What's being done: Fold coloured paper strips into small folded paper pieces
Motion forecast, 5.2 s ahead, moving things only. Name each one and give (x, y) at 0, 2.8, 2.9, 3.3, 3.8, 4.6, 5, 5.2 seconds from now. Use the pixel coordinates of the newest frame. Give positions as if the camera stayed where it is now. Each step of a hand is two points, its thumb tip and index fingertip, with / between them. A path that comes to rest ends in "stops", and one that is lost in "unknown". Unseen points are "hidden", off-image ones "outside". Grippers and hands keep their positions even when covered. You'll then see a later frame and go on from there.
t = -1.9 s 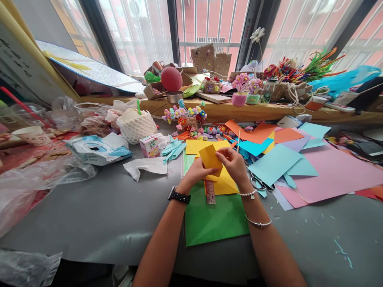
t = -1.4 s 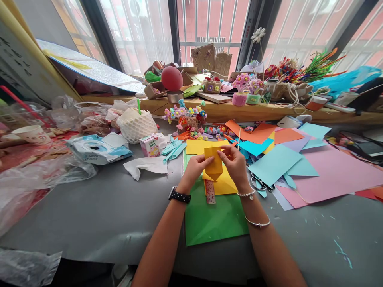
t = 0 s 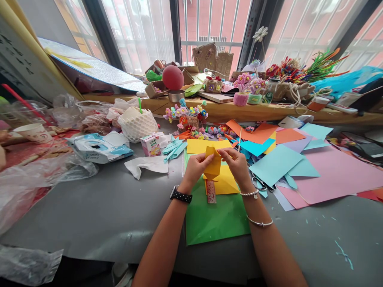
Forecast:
small folded yellow paper: (212, 162) (206, 156) (206, 155) (207, 153) (213, 161) stops
left hand: (216, 156)/(213, 164) (208, 188)/(206, 172) (207, 188)/(206, 173) (206, 155)/(207, 158) (217, 157)/(214, 164) (218, 158)/(214, 166) (216, 157)/(211, 164) (216, 157)/(210, 164)
right hand: (221, 152)/(216, 152) (179, 207)/(176, 188) (179, 207)/(176, 188) (214, 157)/(211, 157) (219, 152)/(217, 154) (220, 151)/(220, 155) (217, 154)/(221, 162) (217, 154)/(220, 162)

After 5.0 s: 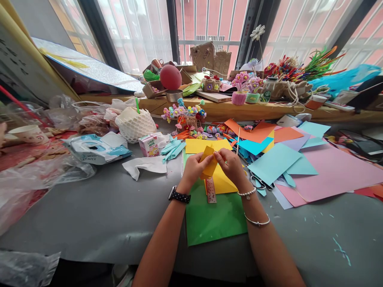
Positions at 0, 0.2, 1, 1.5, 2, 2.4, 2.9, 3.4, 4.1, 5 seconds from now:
small folded yellow paper: (209, 161) (209, 161) (210, 162) (210, 164) (212, 154) (206, 146) (207, 144) (212, 147) stops
left hand: (214, 157)/(210, 164) (214, 157)/(209, 164) (215, 159)/(210, 166) (216, 161)/(211, 168) (211, 155)/(206, 151) (212, 155)/(211, 156) (208, 153)/(207, 156) (212, 157)/(210, 159) (213, 155)/(211, 158) (215, 159)/(206, 151)
right hand: (216, 154)/(219, 162) (215, 154)/(219, 162) (217, 153)/(217, 158) (218, 152)/(219, 159) (222, 149)/(223, 155) (214, 154)/(214, 157) (217, 157)/(211, 151) (215, 158)/(214, 158) stops

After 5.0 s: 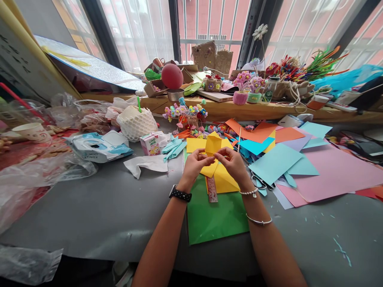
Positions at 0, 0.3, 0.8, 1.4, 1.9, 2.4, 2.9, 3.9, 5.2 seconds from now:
small folded yellow paper: (213, 145) (210, 142) (211, 143) (212, 144) (208, 146) (206, 145) (204, 147) stops
left hand: (216, 158)/(207, 150) (214, 156)/(207, 150) (215, 157)/(208, 150) (217, 159)/(211, 152) (212, 155)/(206, 148) (212, 155)/(206, 147) (211, 154)/(206, 147) (209, 154)/(202, 147) (211, 158)/(200, 149)
right hand: (215, 154)/(217, 157) (216, 153)/(220, 147) (218, 151)/(217, 155) (216, 154)/(216, 159) stops

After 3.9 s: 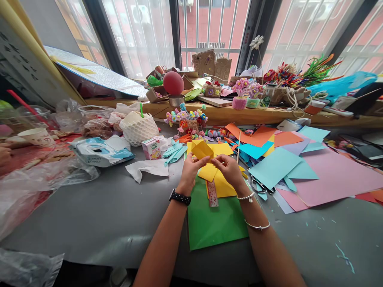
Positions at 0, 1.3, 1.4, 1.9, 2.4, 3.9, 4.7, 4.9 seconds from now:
small folded yellow paper: (202, 151) (204, 153) (204, 153) (204, 153) (203, 154) (210, 160) stops
left hand: (210, 158)/(203, 151) (212, 161)/(200, 153) (212, 161)/(201, 153) (212, 162)/(201, 153) (212, 160)/(201, 152) (205, 159)/(205, 154) (207, 157)/(206, 158) (208, 159)/(207, 158)
right hand: (212, 159)/(213, 164) (212, 162)/(215, 164) (213, 161)/(215, 163) (214, 160)/(215, 162) (220, 154)/(218, 159) (220, 160)/(217, 156) (221, 160)/(216, 158) (217, 160)/(214, 158)

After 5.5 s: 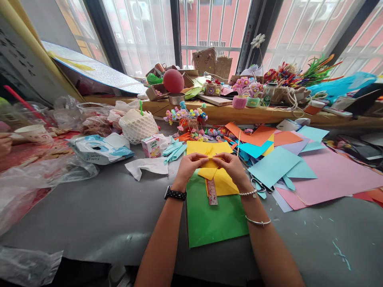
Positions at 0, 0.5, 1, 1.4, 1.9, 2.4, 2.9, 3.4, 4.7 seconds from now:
small folded yellow paper: (210, 162) (210, 163) (209, 164) (210, 164) (209, 163) (209, 162) (209, 164) (211, 164) (203, 154)

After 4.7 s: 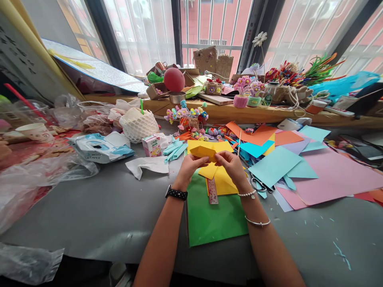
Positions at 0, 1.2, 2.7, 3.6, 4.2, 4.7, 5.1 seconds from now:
small folded yellow paper: (204, 153) (211, 158) (211, 160) (211, 160) (210, 160) (209, 160) (209, 155)

